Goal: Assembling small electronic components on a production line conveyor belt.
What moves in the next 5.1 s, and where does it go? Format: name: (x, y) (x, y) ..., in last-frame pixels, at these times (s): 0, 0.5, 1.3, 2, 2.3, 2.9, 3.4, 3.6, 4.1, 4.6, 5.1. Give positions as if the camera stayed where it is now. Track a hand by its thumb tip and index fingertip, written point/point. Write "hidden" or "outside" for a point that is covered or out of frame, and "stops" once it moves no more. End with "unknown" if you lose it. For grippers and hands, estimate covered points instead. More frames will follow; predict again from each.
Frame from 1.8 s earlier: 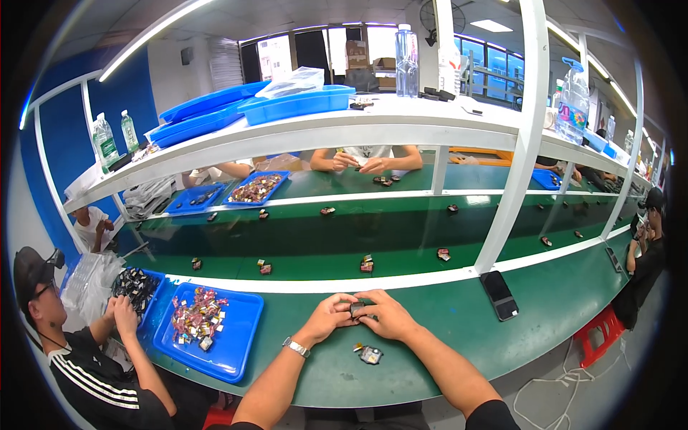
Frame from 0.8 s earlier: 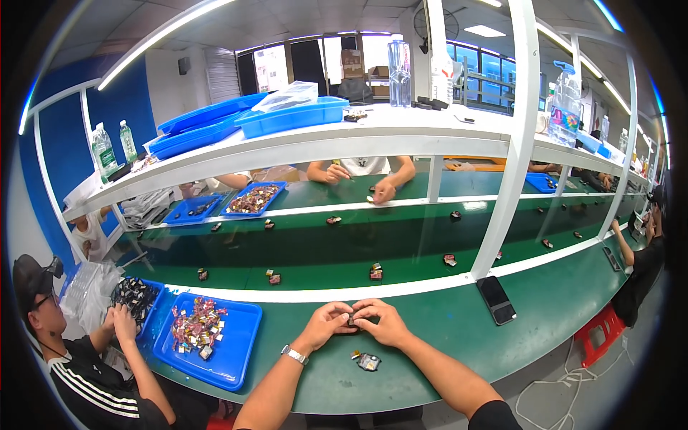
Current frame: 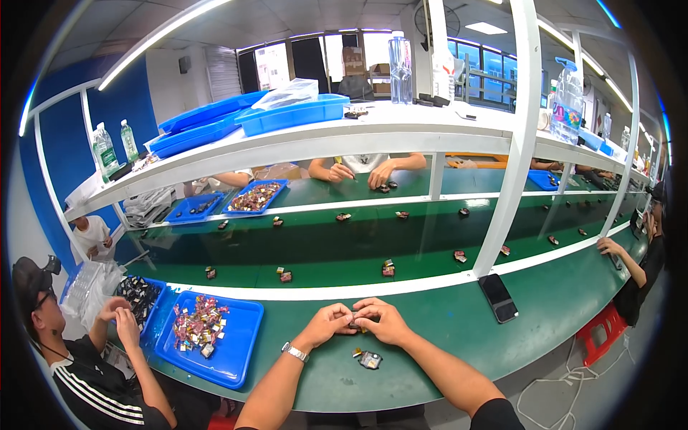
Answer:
small black electronic module with red circuit board: (355, 320) (360, 313) (369, 309) (369, 310) (374, 309) (363, 306) (352, 308) (354, 309) (353, 296) (438, 259) (438, 259)
small black electronic module with red circuit board: (388, 270) (388, 270) (388, 270) (388, 270) (388, 270) (388, 270) (388, 270) (388, 270) (388, 270) (388, 270) (417, 267)
left hand: (351, 316)/(353, 317) (349, 317)/(353, 313) (347, 314)/(351, 305) (346, 313)/(352, 304) (347, 313)/(351, 304) (347, 313)/(354, 304) (349, 312)/(355, 304) (350, 313)/(356, 305) (344, 308)/(345, 294) (346, 312)/(353, 305) (348, 308)/(354, 304)
right hand: (358, 321)/(355, 318) (358, 321)/(357, 317) (355, 319)/(352, 312) (354, 320)/(350, 311) (357, 320)/(354, 312) (358, 315)/(356, 309) (357, 314)/(358, 311) (358, 315)/(359, 312) (356, 305)/(356, 290) (399, 263)/(412, 249) (421, 276)/(435, 256)

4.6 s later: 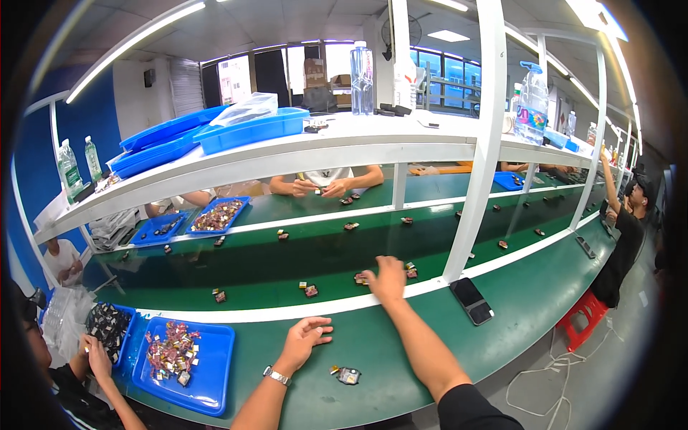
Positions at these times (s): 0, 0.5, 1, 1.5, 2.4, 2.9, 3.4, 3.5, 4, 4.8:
small black electronic module with red circuit board: (411, 271) (383, 286) (313, 351) (357, 326) (332, 333) (340, 335) (339, 334) stops
right hand: (369, 275)/(380, 260) (392, 286)/(404, 265) (343, 338)/(332, 313) (334, 334)/(327, 325) (334, 336)/(334, 332) (331, 337)/(331, 334) (330, 337)/(328, 331) stops

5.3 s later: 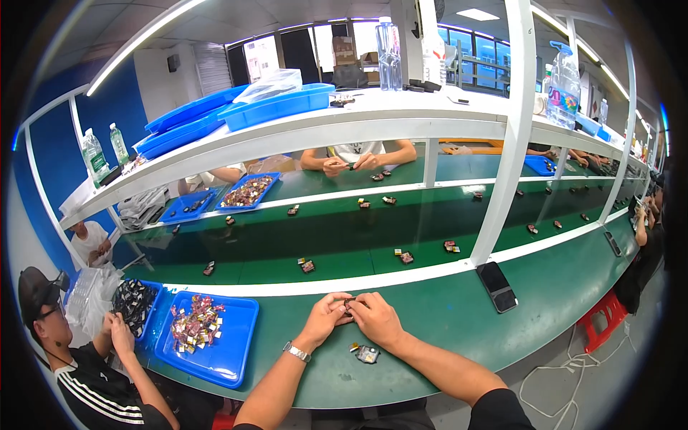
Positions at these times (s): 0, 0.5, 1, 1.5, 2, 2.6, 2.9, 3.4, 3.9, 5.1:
small black electronic module with red circuit board: (348, 306) (356, 308) (357, 276) (362, 278) stops
small black electronic module with red circuit board: (405, 257) (405, 257) (405, 257) (418, 258) (343, 316) (335, 320) (339, 317) (346, 314) stops
left hand: (344, 306)/(350, 298) (345, 306)/(351, 297) (332, 292)/(328, 278) (337, 293)/(340, 285) (329, 281)/(342, 285) (341, 298)/(345, 286) (341, 299)/(347, 290) (347, 305)/(352, 292) (347, 305)/(353, 293) (342, 301)/(348, 290)
right hand: (352, 311)/(352, 305) (352, 312)/(352, 304) (345, 275)/(347, 265) (414, 256)/(429, 246) (362, 296)/(358, 267) (356, 302)/(348, 294) (358, 306)/(354, 300) (357, 306)/(356, 304) (355, 311)/(354, 309) (352, 305)/(348, 299)

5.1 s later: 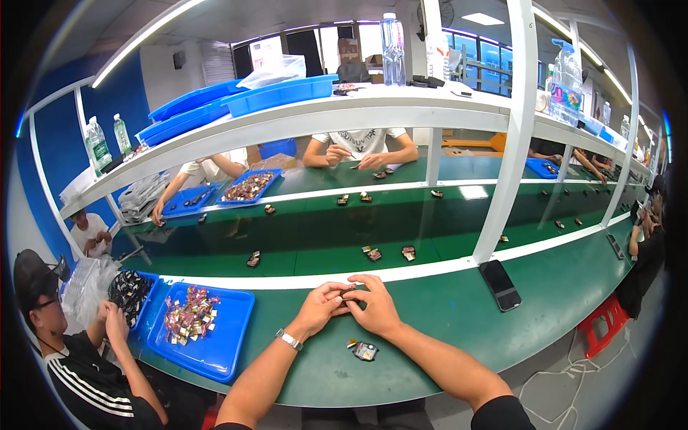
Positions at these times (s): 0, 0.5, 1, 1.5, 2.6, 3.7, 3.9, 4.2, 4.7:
small black electronic module with red circuit board: (346, 298) (345, 293) (334, 298) (346, 299) (373, 269) stops
small black electronic module with red circuit board: (372, 254) (372, 254) (372, 254) (372, 254) (393, 252) (346, 296) stops
left hand: (341, 296)/(347, 285) (342, 295)/(346, 285) (343, 296)/(348, 285) (342, 295)/(347, 285) (341, 251)/(337, 245) (340, 291)/(347, 283) (342, 292)/(349, 284) stops
right hand: (350, 300)/(347, 294) (350, 298)/(347, 291) (350, 299)/(350, 294) (350, 297)/(349, 291) (385, 258)/(395, 237) (354, 298)/(351, 290) (355, 299)/(353, 293) (354, 299)/(354, 295) (350, 302)/(350, 298)

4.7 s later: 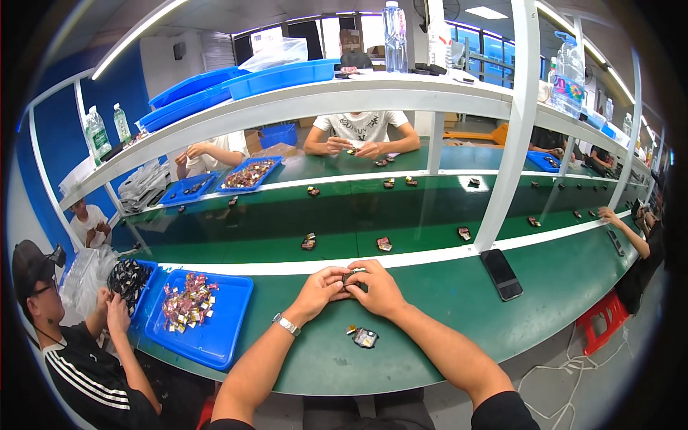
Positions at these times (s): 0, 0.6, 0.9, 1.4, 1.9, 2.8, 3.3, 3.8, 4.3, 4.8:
small black electronic module with red circuit board: (349, 279) (348, 282) (347, 280) (344, 280) (344, 280) (342, 274) (305, 240) (335, 240) stops
small black electronic module with red circuit board: (308, 242) (308, 242) (308, 242) (308, 242) (308, 242) (308, 242) (308, 242) (308, 242) (308, 242) (373, 238)
right hand: (350, 289)/(351, 285) (350, 287)/(346, 281) (348, 286)/(344, 280) (349, 284)/(347, 277) (349, 284)/(349, 279) (352, 282)/(347, 270) (380, 264)/(380, 256) (379, 259)/(382, 248) (362, 255)/(384, 235) (371, 251)/(380, 231)

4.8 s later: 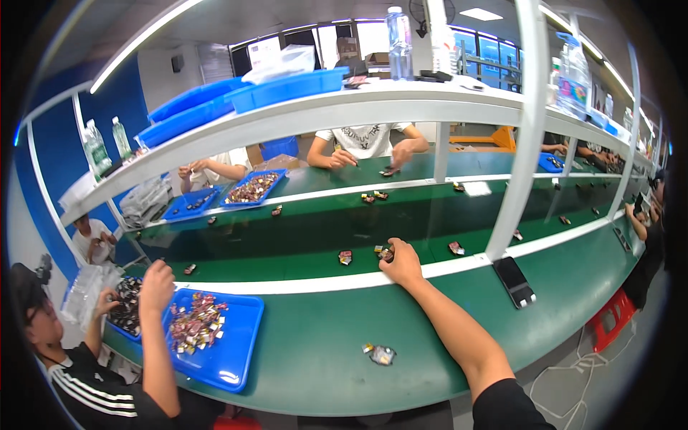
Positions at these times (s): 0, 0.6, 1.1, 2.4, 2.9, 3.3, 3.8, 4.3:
small black electronic module with red circuit board: (386, 254) (432, 383) (375, 368) (358, 290) (360, 289) (361, 292) stops
left hand: (162, 297)/(166, 298) (351, 409)/(357, 408) (362, 339)/(372, 337) (355, 288)/(361, 276) (357, 290)/(362, 276) (358, 296)/(362, 279) (353, 288)/(360, 280) (356, 289)/(361, 280)
right hand: (377, 262)/(384, 241) (425, 365)/(425, 331) (384, 354)/(368, 331) (367, 291)/(363, 282) (368, 292)/(366, 287) (365, 297)/(364, 293) (363, 294)/(361, 290) (363, 295)/(360, 290)

